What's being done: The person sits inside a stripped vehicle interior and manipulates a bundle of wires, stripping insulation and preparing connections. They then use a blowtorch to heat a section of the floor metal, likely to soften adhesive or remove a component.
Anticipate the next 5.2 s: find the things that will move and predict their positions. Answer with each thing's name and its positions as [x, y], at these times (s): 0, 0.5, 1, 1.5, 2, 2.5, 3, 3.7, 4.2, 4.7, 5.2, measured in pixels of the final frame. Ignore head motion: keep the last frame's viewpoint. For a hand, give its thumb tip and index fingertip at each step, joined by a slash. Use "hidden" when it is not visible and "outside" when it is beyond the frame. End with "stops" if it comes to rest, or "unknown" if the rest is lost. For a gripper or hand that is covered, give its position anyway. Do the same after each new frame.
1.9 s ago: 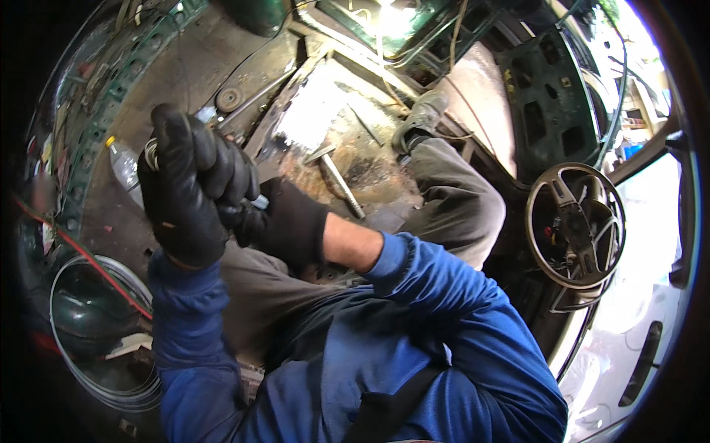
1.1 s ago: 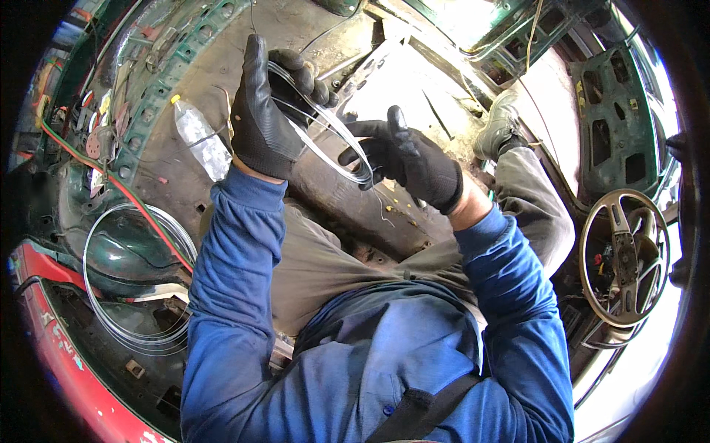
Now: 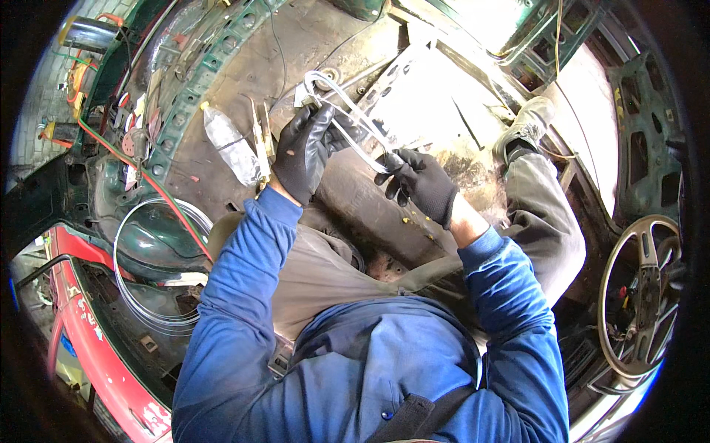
small coil of silver wire: [351, 121] [358, 122] [369, 124] [365, 140] [360, 153] [376, 187] [329, 98] [348, 95] [345, 107] stops
left hand: [322, 110]/[336, 108] [335, 104]/[352, 104] [351, 104]/[371, 118] [354, 110]/[369, 115] [340, 125]/[346, 122] [359, 204]/[358, 171] [334, 123]/[311, 106] [353, 114]/[329, 100] [238, 115]/[229, 117] [258, 195]/[255, 194] [245, 208]/[246, 206]
right hand: [389, 154]/[378, 169] [388, 146]/[379, 134] [398, 147]/[394, 134] [394, 156]/[391, 146] [397, 156]/[395, 151] [401, 179]/[396, 165] [454, 133]/[461, 110] [467, 134]/[469, 105] [498, 120]/[498, 96] [485, 126]/[484, 105] [465, 127]/[463, 113]

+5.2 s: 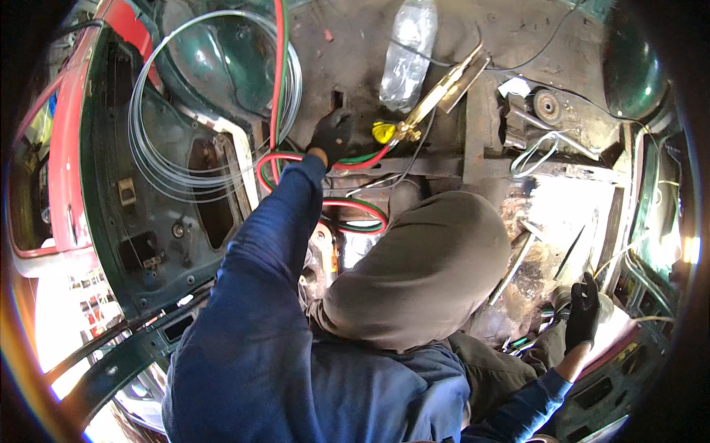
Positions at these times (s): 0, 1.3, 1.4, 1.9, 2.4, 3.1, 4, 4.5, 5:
brass gas torch with red and green hoses: [428, 102] [339, 8] outside hidden hidden [589, 137] [611, 308] [604, 263] [625, 318]
green lighter: [518, 342] [518, 342] [518, 342] [518, 342] [527, 339] hidden [623, 327] [567, 279] [600, 256]
left hand: [353, 120]/[354, 117] [333, 94]/[342, 65] [350, 36]/outside unknown
right hand: [577, 289]/[585, 275] [612, 334]/[624, 318] [607, 403]/[618, 389] [512, 394]/[519, 393] [521, 333]/[522, 330] [526, 324]/[528, 324] [602, 358]/[619, 348] [568, 314]/[574, 295] [599, 337]/[602, 326]

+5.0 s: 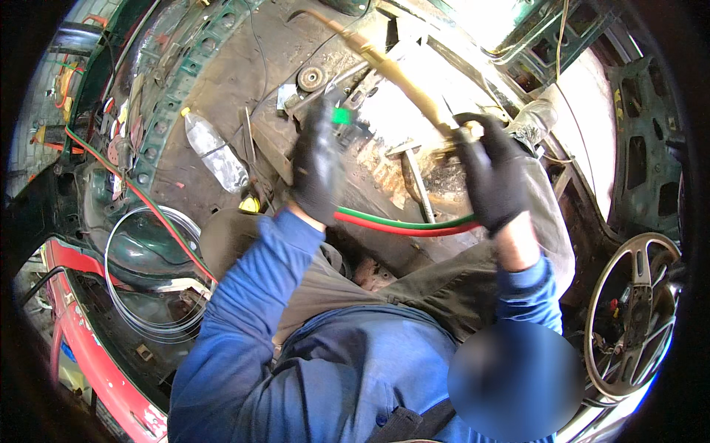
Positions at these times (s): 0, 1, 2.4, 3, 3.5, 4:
brass gas torch with red and green hoses: [419, 95] [377, 138] [413, 109] [406, 121] [406, 122] [419, 112]
green lighter: [342, 115] [348, 142] [289, 69] [291, 78] [291, 78] [323, 90]
left hand: [321, 107]/[343, 94] [348, 115]/[362, 120] [293, 67]/[297, 66] [280, 53]/[301, 62] [280, 47]/[298, 59] [321, 75]/[338, 79]
right hand: [458, 136]/[457, 127] [404, 195]/[401, 173] [443, 182]/[444, 148] [434, 187]/[436, 155] [432, 185]/[436, 154] [441, 178]/[443, 145]

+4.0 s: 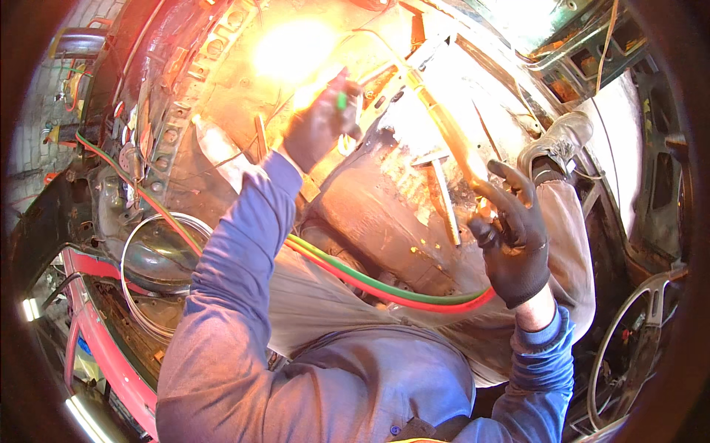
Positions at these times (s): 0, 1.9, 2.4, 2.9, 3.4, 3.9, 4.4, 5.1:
brass gas torch with red and green hoses: [455, 142] [518, 145] [517, 142] [515, 142] [516, 142] [513, 140] [508, 132] [530, 134]
green lighter: [342, 102] [524, 210] [524, 205] [522, 204] [521, 204] [521, 203] hidden hidden
left hand: [339, 88]/[359, 92] [532, 235]/[536, 188] [531, 227]/[534, 186] [530, 227]/[535, 185] [528, 225]/[533, 185] [529, 222]/[535, 184] [528, 227]/[532, 178] [361, 125]/[340, 112]
right hand: [473, 220]/[479, 184] [557, 196]/[541, 188] [557, 191]/[540, 183] [554, 193]/[537, 183] [555, 191]/[537, 183] [552, 195]/[539, 184] [554, 190]/[537, 184] [564, 188]/[552, 178]

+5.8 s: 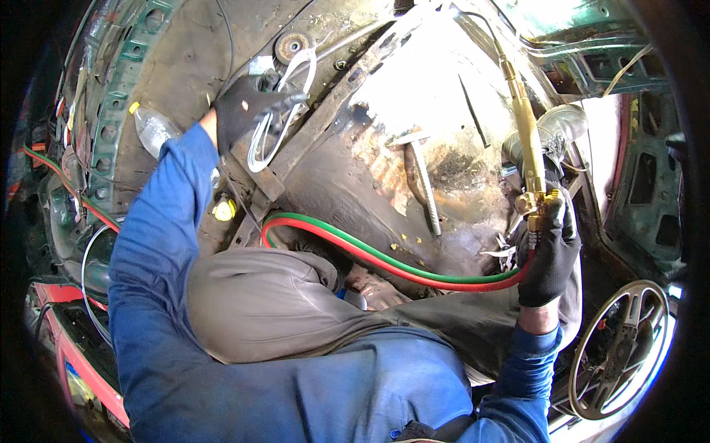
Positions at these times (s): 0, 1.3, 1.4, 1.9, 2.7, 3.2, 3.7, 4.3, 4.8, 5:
small coil of silver wire: [282, 110] [328, 162] stops
brass gas torch with red and green hoses: [528, 136] [416, 163] stops
left hand: [294, 97]/[295, 98] [335, 143]/[340, 143] stops
right hand: [560, 198]/[545, 187] [434, 200]/[433, 193] stops

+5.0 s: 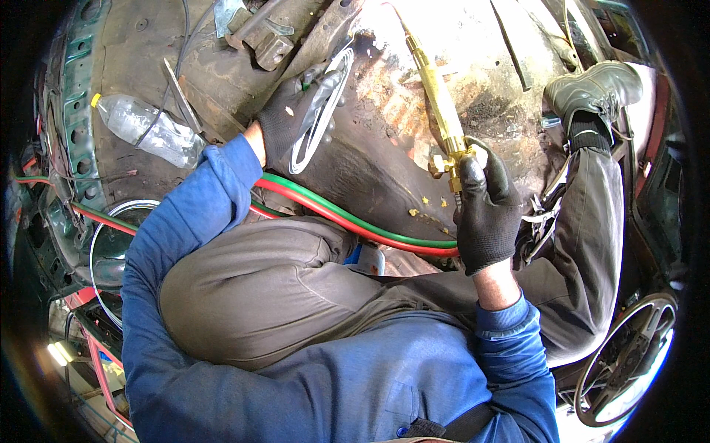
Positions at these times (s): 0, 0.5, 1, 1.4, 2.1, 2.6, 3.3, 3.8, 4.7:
small coil of silver wire: [322, 110] [319, 111] [213, 111] [215, 82] [199, 41] [212, 44] [220, 46] [234, 52] [374, 97]
brass gas torch with red and green hoses: [444, 111] [487, 109] [359, 92] [281, 96] [264, 55] [270, 65] [276, 63] [288, 75] [411, 121]
green lighter: [307, 81] [292, 98] [219, 123] [211, 88] [199, 47] [207, 51] [215, 51] [227, 55] hidden
metal-handled hammer: hidden [452, 129] [452, 129] [452, 129] [414, 56] [405, 33] [398, 41] [403, 44] [537, 122]
left hand: [333, 82]/[341, 79] [325, 85]/[337, 71] [210, 91]/[259, 69] [242, 78]/[269, 48] [227, 50]/[241, 28] [242, 54]/[251, 37] [252, 52]/[262, 39] [260, 63]/[276, 44] [409, 97]/[427, 63]
right hand: [467, 160]/[465, 150] [508, 183]/[505, 162] [417, 215]/[418, 165] [425, 105]/[429, 82] [412, 71]/[419, 66] [402, 49]/[413, 53] [399, 52]/[413, 60] [408, 56]/[419, 64] [450, 215]/[445, 162]

